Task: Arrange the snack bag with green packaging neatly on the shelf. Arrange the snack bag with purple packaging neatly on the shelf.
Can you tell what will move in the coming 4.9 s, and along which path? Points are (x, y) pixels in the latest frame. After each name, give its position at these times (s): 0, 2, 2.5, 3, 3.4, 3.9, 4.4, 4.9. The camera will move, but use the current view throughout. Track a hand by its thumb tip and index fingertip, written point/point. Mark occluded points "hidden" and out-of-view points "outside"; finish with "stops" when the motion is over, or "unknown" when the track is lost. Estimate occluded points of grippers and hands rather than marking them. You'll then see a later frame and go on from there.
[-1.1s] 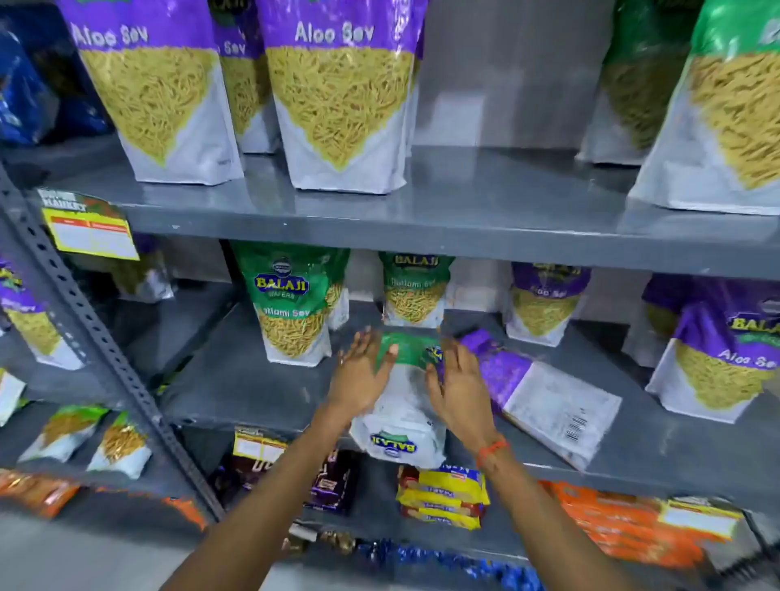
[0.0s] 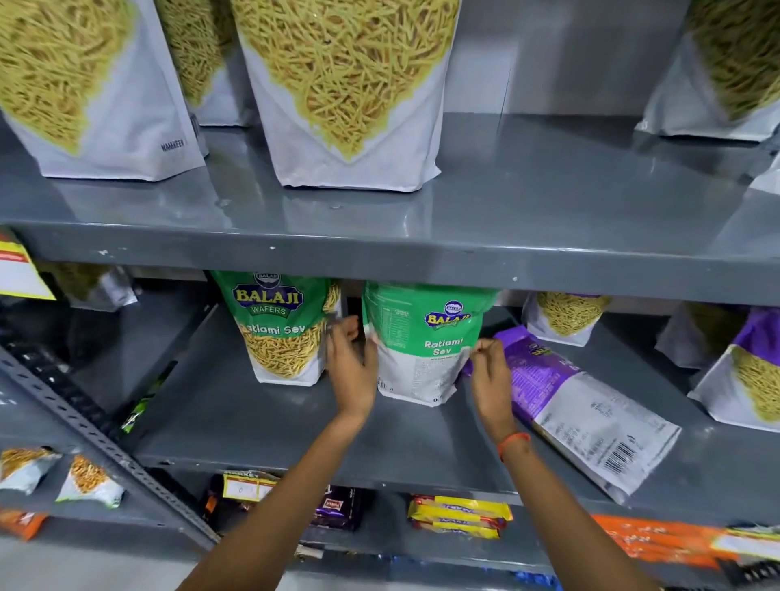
purple Balaji Aloo Sev bag: (579, 412) (576, 409) (597, 344) (600, 354) (594, 354) (613, 341) stops
purple Balaji Aloo Sev bag: (748, 375) (748, 375) (748, 375) (748, 375) (748, 375) (748, 375) (748, 375) outside
left hand: (369, 343)/(357, 327) (532, 428)/(538, 423) (538, 346)/(553, 339) (645, 433)/(586, 384) (612, 391)/(565, 369) (627, 373)/(545, 330) (742, 419)/(683, 364) outside

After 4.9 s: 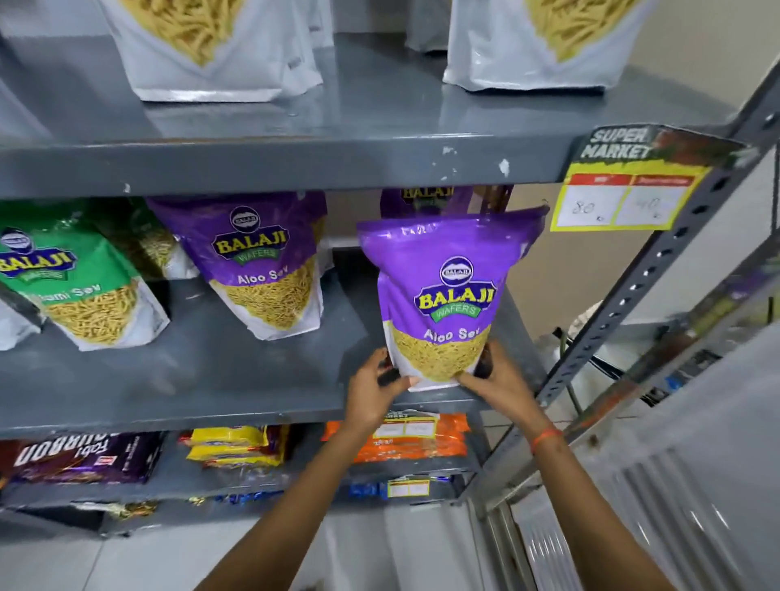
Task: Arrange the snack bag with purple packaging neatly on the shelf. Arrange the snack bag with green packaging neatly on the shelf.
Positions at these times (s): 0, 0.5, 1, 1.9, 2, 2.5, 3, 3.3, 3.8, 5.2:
green Balaji Ratlami Sev bag: (73, 278) (73, 278) (73, 278) (73, 278) (73, 278) (73, 278) (73, 278) (83, 280) (64, 333) (56, 332)
purple Balaji Aloo Sev bag: (258, 262) (258, 262) (258, 262) (278, 320) (276, 321) (261, 322) stops
purple Balaji Aloo Sev bag: (447, 300) (460, 311) (473, 318) (473, 318) (473, 318) (473, 318) (473, 318) (473, 318) (473, 318) hidden
green Balaji Ratlami Sev bag: (11, 322) (11, 322) (11, 322) (11, 322) (11, 322) (11, 322) (11, 322) (11, 322) (11, 322) outside
left hand: (418, 382)/(404, 362) (427, 390)/(411, 360) (326, 354)/(285, 311) (246, 389)/(242, 367) (245, 392)/(242, 373) (218, 385)/(188, 339) (63, 345)/(3, 320) (70, 342)/(67, 344) (43, 418)/(44, 400) outside
right hand: (450, 376)/(464, 342) (461, 393)/(479, 352) (348, 374)/(363, 331) (297, 393)/(313, 361) (292, 394)/(311, 362) (270, 387)/(308, 352) (102, 344)/(143, 304) (111, 336)/(136, 306) (65, 409)/(107, 367) outside

